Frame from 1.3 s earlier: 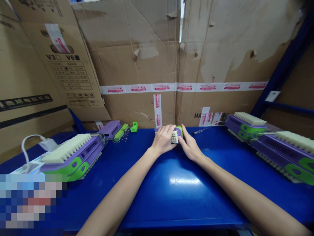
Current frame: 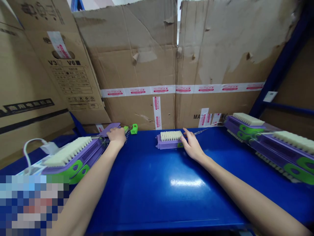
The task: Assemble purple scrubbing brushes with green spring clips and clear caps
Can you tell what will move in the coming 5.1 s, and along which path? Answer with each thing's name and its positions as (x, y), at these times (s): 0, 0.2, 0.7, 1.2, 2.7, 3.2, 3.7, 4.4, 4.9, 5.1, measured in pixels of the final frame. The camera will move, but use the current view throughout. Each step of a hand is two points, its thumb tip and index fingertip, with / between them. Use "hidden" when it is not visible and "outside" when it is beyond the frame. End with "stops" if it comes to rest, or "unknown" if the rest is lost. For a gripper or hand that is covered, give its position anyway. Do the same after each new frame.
purple scrubbing brush with white bristles: (170, 140) (170, 139) (170, 140) (170, 139) (178, 129) stops
flat green clip: hidden hidden hidden (147, 136) (173, 147) (172, 146) (172, 146) (173, 145) stops
metal coil spring: hidden hidden hidden hidden hidden hidden (129, 125) (153, 132) (189, 130) (190, 130)
left hand: (120, 134)/(120, 132) (122, 135)/(120, 132) (133, 132)/(134, 130) (144, 134)/(143, 134) (146, 136)/(144, 134) (127, 136)/(125, 135) (128, 135)/(125, 134) (154, 133)/(153, 134) (174, 147)/(175, 139) (173, 148)/(175, 143)
right hand: (182, 137)/(182, 128) (182, 137)/(182, 128) (181, 137)/(182, 128) (176, 143)/(172, 134) (175, 148)/(170, 142) (175, 147)/(171, 142) (175, 147)/(171, 142) (173, 144)/(172, 134) (179, 135)/(179, 136) (178, 137)/(178, 138)

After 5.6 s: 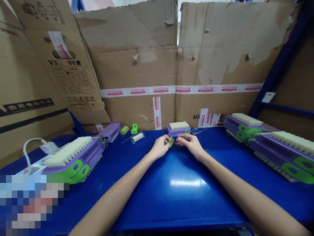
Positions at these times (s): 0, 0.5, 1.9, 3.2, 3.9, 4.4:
metal coil spring: (191, 132) (192, 133) (191, 135) (187, 141) (184, 145) (183, 147)
left hand: (170, 143)/(172, 142) (175, 144)/(175, 141) (178, 151)/(172, 138) (173, 145)/(171, 139) (170, 144)/(171, 135) (172, 145)/(172, 134)
right hand: (177, 138)/(177, 137) (179, 135)/(179, 136) (173, 141)/(176, 140) (172, 143)/(173, 140) (172, 146)/(170, 140) (172, 146)/(169, 140)

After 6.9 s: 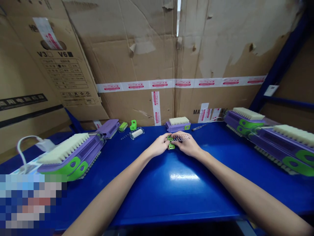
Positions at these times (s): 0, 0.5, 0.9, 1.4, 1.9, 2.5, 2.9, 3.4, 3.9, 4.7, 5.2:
metal coil spring: (180, 138) (177, 134) (176, 139) (175, 136) (176, 136) (166, 145) (168, 141) (168, 143) (163, 139) (160, 129) (163, 129)
left hand: (170, 142)/(175, 135) (170, 142)/(175, 136) (173, 143)/(177, 139) (180, 146)/(179, 142) (175, 145)/(176, 137) (159, 124)/(160, 115) unknown
right hand: (172, 141)/(170, 138) (172, 145)/(169, 142) (171, 145)/(170, 140) (170, 145)/(172, 141) (172, 143)/(170, 139) (173, 143)/(171, 140) (174, 144)/(171, 140) (173, 143)/(170, 140) (175, 140)/(173, 135) (179, 135)/(177, 130) (179, 135)/(176, 131)

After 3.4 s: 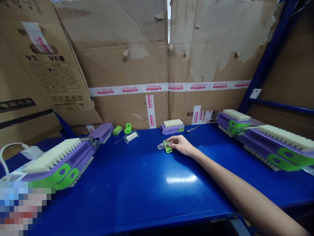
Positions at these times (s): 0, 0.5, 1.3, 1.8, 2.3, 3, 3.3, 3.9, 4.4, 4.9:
purple scrubbing brush with white bristles: (173, 127) (173, 127) (173, 127) (173, 127) (173, 127) (173, 127) (173, 126) (172, 128) (171, 130) (169, 133)
flat green clip: (168, 147) (169, 143) hidden hidden hidden (157, 131) (157, 131) (160, 132) (160, 132) (157, 136)
metal coil spring: (162, 146) (158, 142) (155, 132) (158, 132) (159, 130) (161, 129) hidden hidden hidden hidden
right hand: (168, 146)/(165, 143) (170, 142)/(167, 138) (173, 138)/(171, 133) (173, 138)/(171, 134) (173, 138)/(171, 134) (179, 129)/(180, 119) (177, 130)/(176, 122) (176, 132)/(176, 124) (176, 134)/(175, 125) (174, 136)/(173, 128)

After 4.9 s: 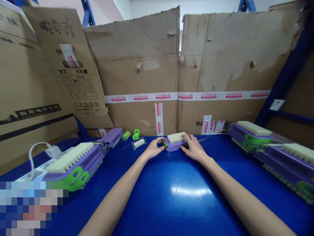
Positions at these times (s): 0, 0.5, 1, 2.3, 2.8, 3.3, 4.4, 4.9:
purple scrubbing brush with white bristles: (176, 142) (176, 141) (176, 142) (179, 143) (179, 143) (175, 145) (179, 148) (182, 148)
small white roller: (139, 143) (139, 143) (139, 143) (145, 139) hidden hidden (161, 147) (163, 143)
clear plastic cap: (139, 144) (139, 144) (139, 144) (147, 138) hidden hidden (139, 146) (139, 146)
left hand: (165, 146)/(166, 138) (166, 150)/(165, 138) (164, 146)/(165, 141) (145, 131)/(148, 134) (146, 138)/(142, 135) (148, 135)/(146, 134) (165, 143)/(164, 141) (166, 140)/(164, 136)
right hand: (182, 145)/(181, 137) (181, 145)/(181, 137) (181, 147)/(181, 138) (183, 150)/(185, 136) (187, 148)/(181, 133) (179, 152)/(177, 139) (184, 142)/(182, 139) (190, 140)/(187, 141)

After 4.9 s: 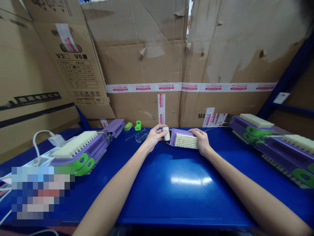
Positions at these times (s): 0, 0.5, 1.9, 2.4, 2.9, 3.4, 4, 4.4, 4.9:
purple scrubbing brush with white bristles: (184, 139) (186, 138) (185, 137) (185, 138) (186, 137) (189, 133) (186, 136) (183, 139) (183, 140)
small white roller: (166, 134) (168, 135) (168, 135) (168, 135) (170, 135) (175, 126) (171, 131) (168, 137) (168, 139)
clear plastic cap: (141, 136) (141, 136) (141, 136) (141, 136) (141, 136) (146, 132) (153, 133) (164, 136) (167, 139)
left hand: (169, 131)/(167, 126) (172, 134)/(169, 128) (168, 128)/(173, 132) (168, 127)/(174, 132) (169, 128)/(176, 134) (144, 115)/(148, 126) (158, 137)/(153, 128) (161, 128)/(164, 130) (167, 129)/(172, 132)
right hand: (193, 131)/(189, 132) (195, 131)/(191, 131) (198, 131)/(194, 130) (198, 131)/(194, 131) (199, 131)/(194, 131) (203, 130)/(198, 129) (199, 131)/(194, 131) (194, 132)/(190, 133) (194, 133)/(190, 133)

